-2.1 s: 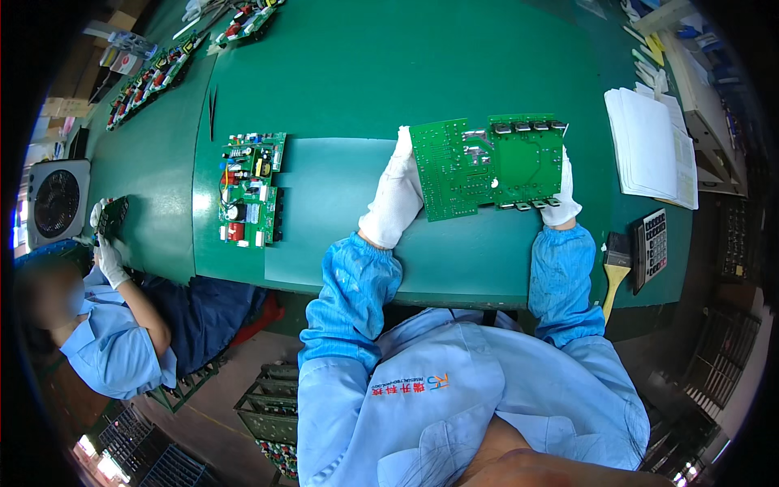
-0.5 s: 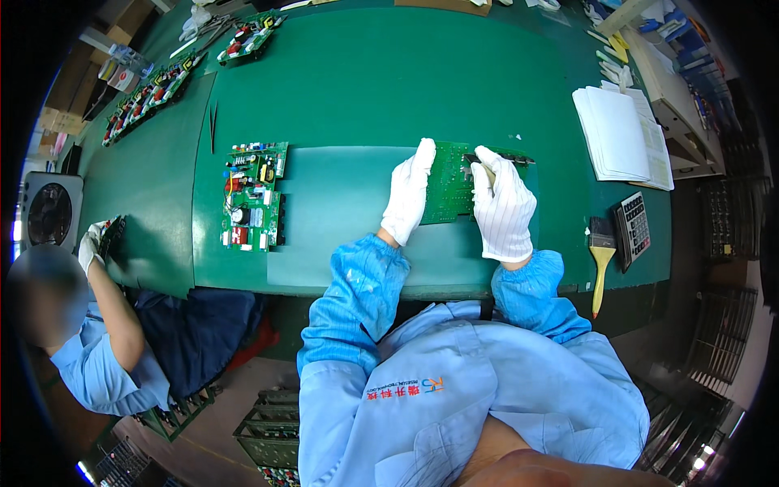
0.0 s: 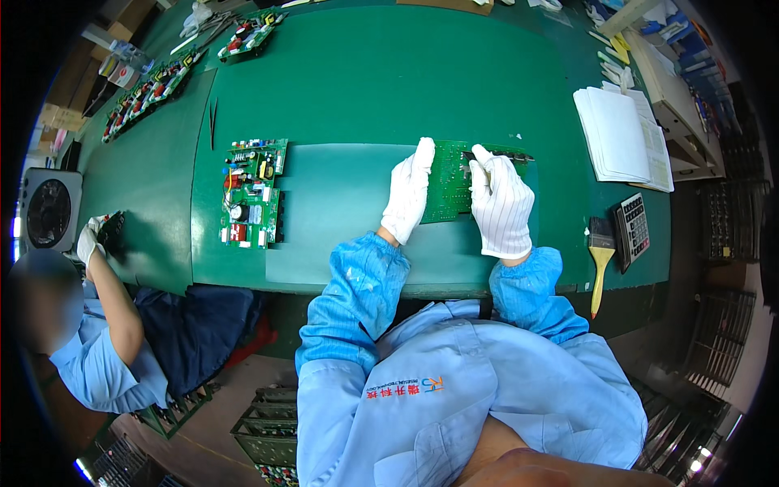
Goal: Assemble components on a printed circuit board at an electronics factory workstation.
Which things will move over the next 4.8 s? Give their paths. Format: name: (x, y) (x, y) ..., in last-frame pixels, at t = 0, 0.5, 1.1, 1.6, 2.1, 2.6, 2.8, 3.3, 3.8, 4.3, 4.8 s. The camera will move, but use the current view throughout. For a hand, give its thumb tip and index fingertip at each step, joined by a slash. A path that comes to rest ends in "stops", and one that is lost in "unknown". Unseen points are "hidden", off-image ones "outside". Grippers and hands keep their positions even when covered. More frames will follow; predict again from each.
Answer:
small yellow-handled brush: (487, 175) (486, 175) (487, 172) (486, 172) (488, 172) (526, 185) (537, 190) (542, 184) stops
left hand: (422, 142)/(433, 171) (422, 142)/(436, 169) (424, 142)/(432, 171) (426, 143)/(434, 168) (423, 141)/(431, 169) (420, 133)/(426, 174) (413, 133)/(432, 167) (405, 127)/(444, 140) (405, 127)/(442, 139) stops
right hand: (477, 166)/(479, 153) (477, 166)/(477, 155) (479, 164)/(480, 153) (476, 165)/(477, 152) (477, 164)/(479, 151) (538, 159)/(544, 146) (530, 155)/(523, 152) (543, 160)/(529, 153) stops

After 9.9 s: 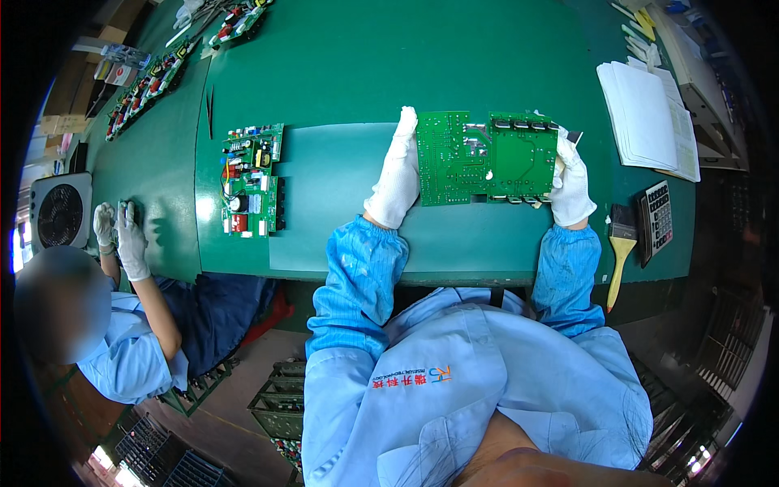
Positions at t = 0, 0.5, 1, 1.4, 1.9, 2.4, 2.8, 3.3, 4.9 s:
small yellow-handled brush: (560, 167) (560, 166) (560, 167) (560, 167) (560, 167) (570, 207) (495, 229) (505, 214) (543, 203)
right hand: (559, 143)/(544, 128) (559, 143)/(544, 127) (560, 142)/(547, 130) (560, 142)/(545, 132) (561, 143)/(546, 128) (574, 170)/(558, 149) (491, 224)/(484, 185) (501, 215)/(502, 180) (545, 213)/(551, 185)

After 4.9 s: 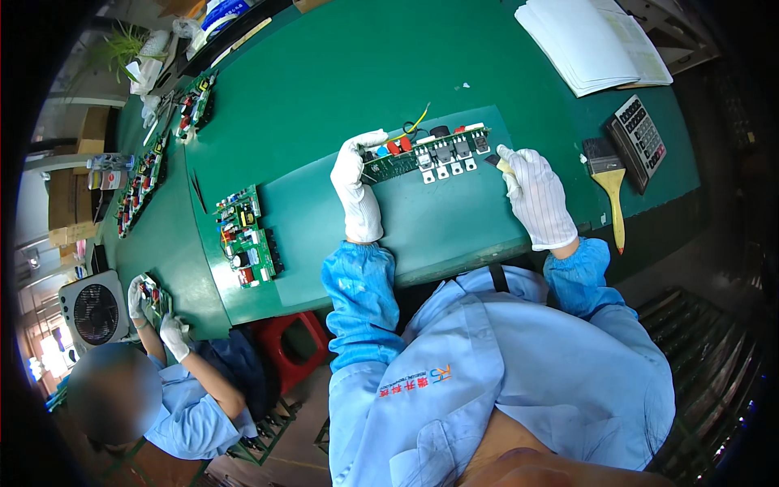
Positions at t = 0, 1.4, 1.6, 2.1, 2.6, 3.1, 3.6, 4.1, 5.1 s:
green printed circuit board: (426, 153) (441, 152) (444, 157) (453, 153) (452, 152) (447, 152) (464, 136) (449, 140) (450, 141)
small yellow-handled brush: (505, 168) (467, 229) (472, 222) (448, 233) (414, 241) (478, 202) (502, 169) (485, 176) (481, 171)
left hand: (349, 149)/(379, 138) (379, 171)/(393, 141) (380, 156)/(402, 145) (379, 154)/(406, 152) (380, 154)/(405, 150) (370, 152)/(399, 143) (443, 185)/(431, 143) (428, 169)/(423, 149) (422, 178)/(420, 149)
right hand: (511, 177)/(506, 148) (452, 216)/(435, 195) (468, 207)/(449, 181) (447, 219)/(439, 190) (418, 229)/(404, 199) (462, 207)/(471, 176) (496, 174)/(503, 153) (484, 181)/(488, 165) (482, 179)/(484, 164)

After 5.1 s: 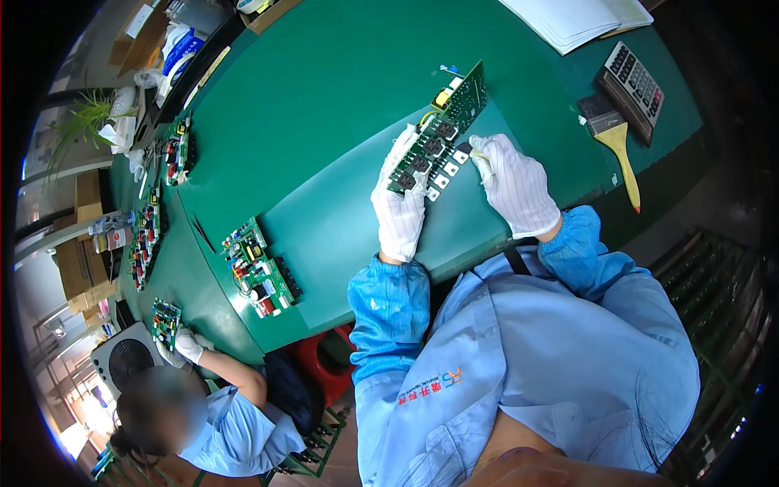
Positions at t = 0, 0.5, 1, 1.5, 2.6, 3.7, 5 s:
green printed circuit board: (439, 131) (437, 129) (435, 126) (437, 128) (439, 131) (358, 128) (424, 141)
small yellow-handled brush: (478, 156) (476, 156) (473, 155) (476, 153) (474, 166) (438, 243) (533, 143)
left hand: (419, 176)/(411, 146) (419, 172)/(411, 145) (420, 170)/(407, 144) (419, 173)/(409, 143) (420, 173)/(408, 144) (352, 166)/(344, 157) (399, 171)/(392, 149)
right hand: (481, 164)/(480, 148) (478, 161)/(478, 148) (477, 163)/(477, 150) (477, 159)/(477, 146) (477, 165)/(476, 153) (441, 232)/(415, 205) (517, 111)/(498, 110)

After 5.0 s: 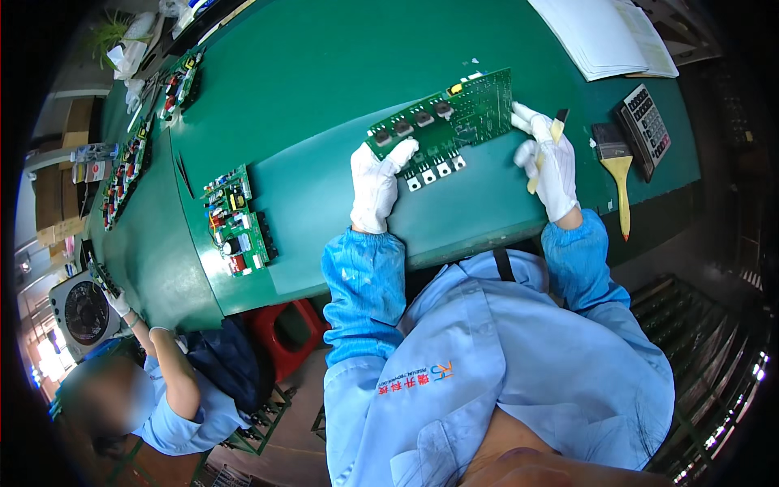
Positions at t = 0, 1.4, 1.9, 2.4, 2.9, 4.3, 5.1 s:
green printed circuit board: (444, 122) (423, 114) (437, 126) stops
small yellow-handled brush: (547, 151) (582, 221) (518, 130) stops
left hand: (414, 144)/(409, 122) (390, 147)/(389, 132) (388, 139)/(410, 120) (394, 147)/(410, 113) (367, 128)/(386, 110) (358, 117)/(397, 109) (359, 116)/(397, 111)
right hand: (540, 117)/(519, 112) (559, 220)/(540, 213) (512, 98)/(487, 106) (515, 98)/(490, 99) (516, 98)/(496, 108) stops

